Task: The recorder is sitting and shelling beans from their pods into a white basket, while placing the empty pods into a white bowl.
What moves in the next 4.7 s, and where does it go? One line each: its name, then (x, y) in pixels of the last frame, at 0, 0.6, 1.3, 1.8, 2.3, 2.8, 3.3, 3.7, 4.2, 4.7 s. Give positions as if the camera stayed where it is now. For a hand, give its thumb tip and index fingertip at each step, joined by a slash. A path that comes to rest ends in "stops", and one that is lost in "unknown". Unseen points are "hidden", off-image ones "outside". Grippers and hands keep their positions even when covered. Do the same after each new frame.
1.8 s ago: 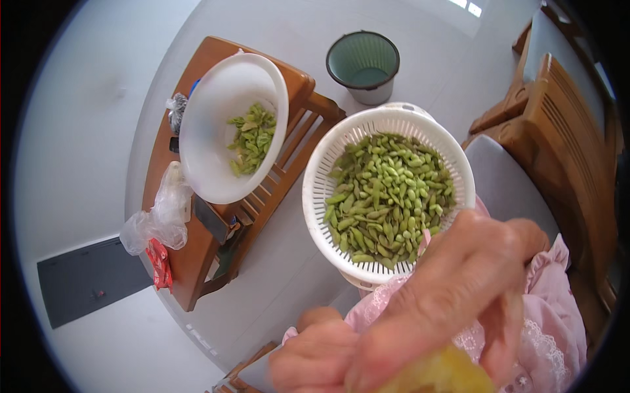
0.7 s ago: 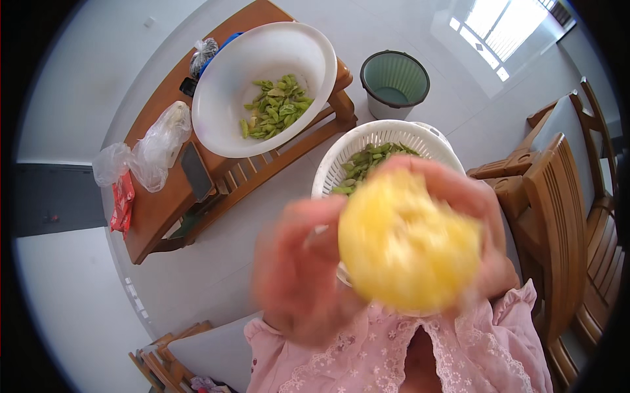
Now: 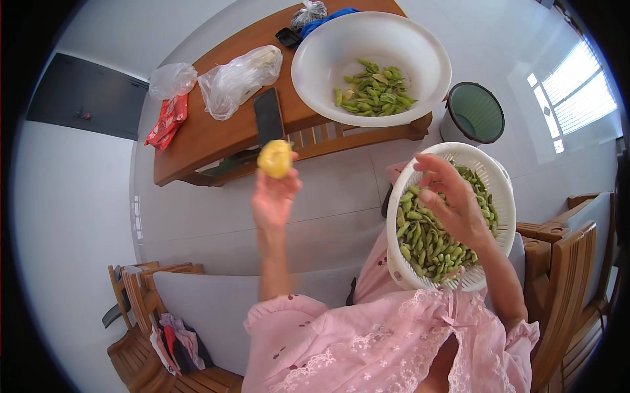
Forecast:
peeled yellow fruit: (276, 158) (234, 126) (227, 128) (247, 117) (247, 117) (247, 117) (247, 117) (247, 117) (247, 117) hidden
white slotted basket of beans: (451, 218) (451, 218) (451, 218) (451, 218) (451, 218) (451, 218) (451, 218) (451, 218) (448, 219) (463, 208)
left hand: (258, 169)/(279, 148) (226, 121)/(235, 120) (217, 131)/(225, 138) (252, 149)/(247, 147) (351, 177)/(342, 164) (356, 181)/(351, 173) (350, 188)/(346, 182) (351, 180)/(347, 171) (385, 188)/(378, 163) (399, 183)/(390, 160)
right hand: (418, 199)/(420, 160) (440, 198)/(435, 184) (432, 208)/(418, 198) (513, 280)/(400, 291) unknown

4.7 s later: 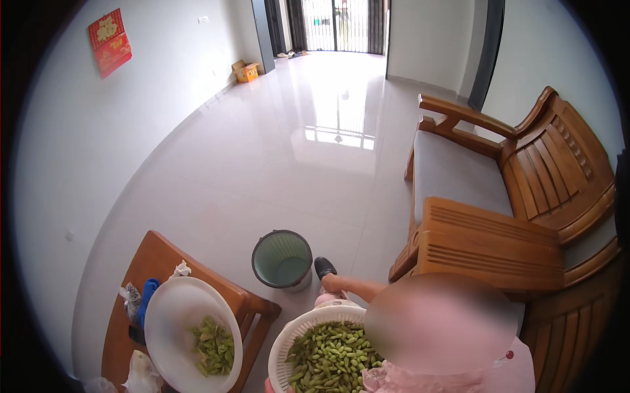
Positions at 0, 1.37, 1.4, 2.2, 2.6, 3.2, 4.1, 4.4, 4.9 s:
white slotted basket of beans: (335, 359) (334, 356) (333, 357) (333, 359) (334, 361) (334, 358) (340, 374) (342, 372) (340, 369)
left hand: (288, 386)/(270, 376) (290, 381)/(268, 374) (289, 382)/(268, 374) (288, 383)/(267, 375) (289, 384)/(266, 375) (290, 379)/(268, 370) (301, 386)/(294, 385) (316, 369)/(307, 364) (292, 348)/(293, 346)
right hand: (323, 294)/(328, 288) (326, 295)/(325, 294) (326, 295)/(325, 294) (329, 297)/(328, 298) (323, 297)/(323, 297) (322, 295)/(324, 294) (335, 302)/(328, 294) (341, 311)/(335, 299) (312, 348)/(300, 346)

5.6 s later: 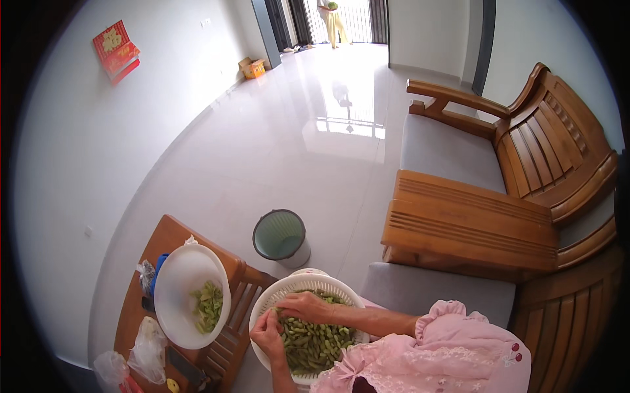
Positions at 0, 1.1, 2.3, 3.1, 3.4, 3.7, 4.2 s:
green bean pod: (277, 310) (282, 309) (278, 309) (280, 306) (281, 303) (284, 310) (283, 293)
left hand: (272, 312)/(273, 309) (280, 311)/(285, 315) (276, 313)/(272, 309) (273, 313)/(271, 309) (284, 312)/(280, 305) (286, 314)/(284, 307) (286, 307)/(282, 303)
right hand: (284, 315)/(276, 306) (290, 311)/(288, 308) (285, 308)/(283, 312) (289, 306)/(284, 303) (291, 307)/(284, 297) (290, 309)/(284, 303) (291, 287)/(288, 283)

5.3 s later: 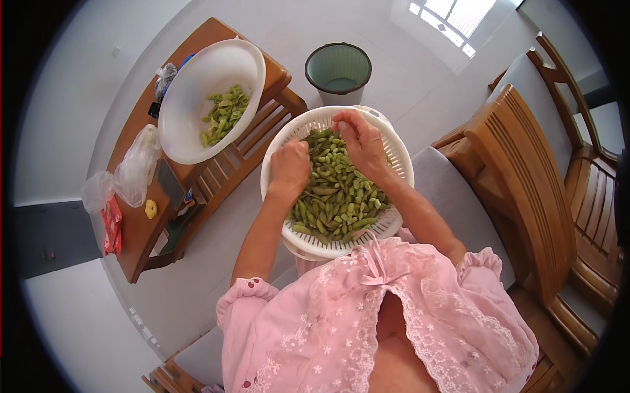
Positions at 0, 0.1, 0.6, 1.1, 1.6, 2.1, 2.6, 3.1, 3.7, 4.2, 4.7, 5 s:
left hand: (306, 151)/(303, 153) (303, 150)/(300, 154) (314, 142)/(317, 143) (314, 135)/(316, 133) (314, 142)/(316, 143) (308, 142)/(310, 141) (317, 142)/(318, 129) (305, 140)/(307, 136) (305, 139)/(304, 132) (315, 130)/(315, 126) (326, 134)/(330, 132) (319, 138)/(321, 134)
right hand: (342, 123)/(337, 119) (343, 123)/(338, 119) (327, 136)/(317, 133) (326, 142)/(324, 129) (323, 148)/(321, 137) (327, 135)/(318, 141) (327, 135)/(324, 141) (328, 139)/(327, 134) (329, 141)/(325, 137) (348, 115)/(340, 109) (335, 127)/(327, 121) (330, 140)/(323, 127)

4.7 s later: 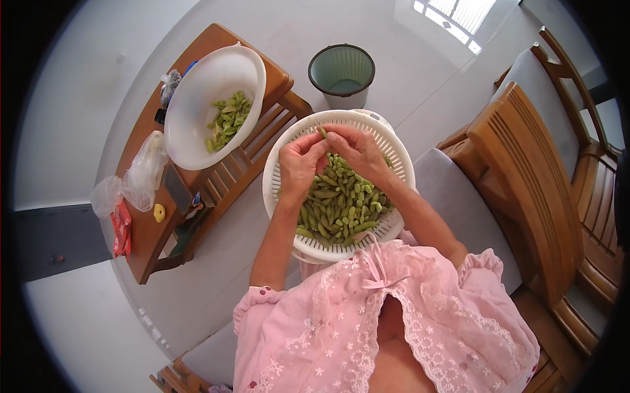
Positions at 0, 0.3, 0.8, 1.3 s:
green bean pod: (323, 133) (317, 136) (317, 139) (314, 145)
left hand: (325, 139)/(329, 137) (318, 143)/(320, 140) (312, 144)/(315, 141) (312, 146)/(313, 150)
right hand: (333, 132)/(326, 126) (328, 145)/(321, 133) (325, 150)/(320, 133) (330, 158)/(322, 142)

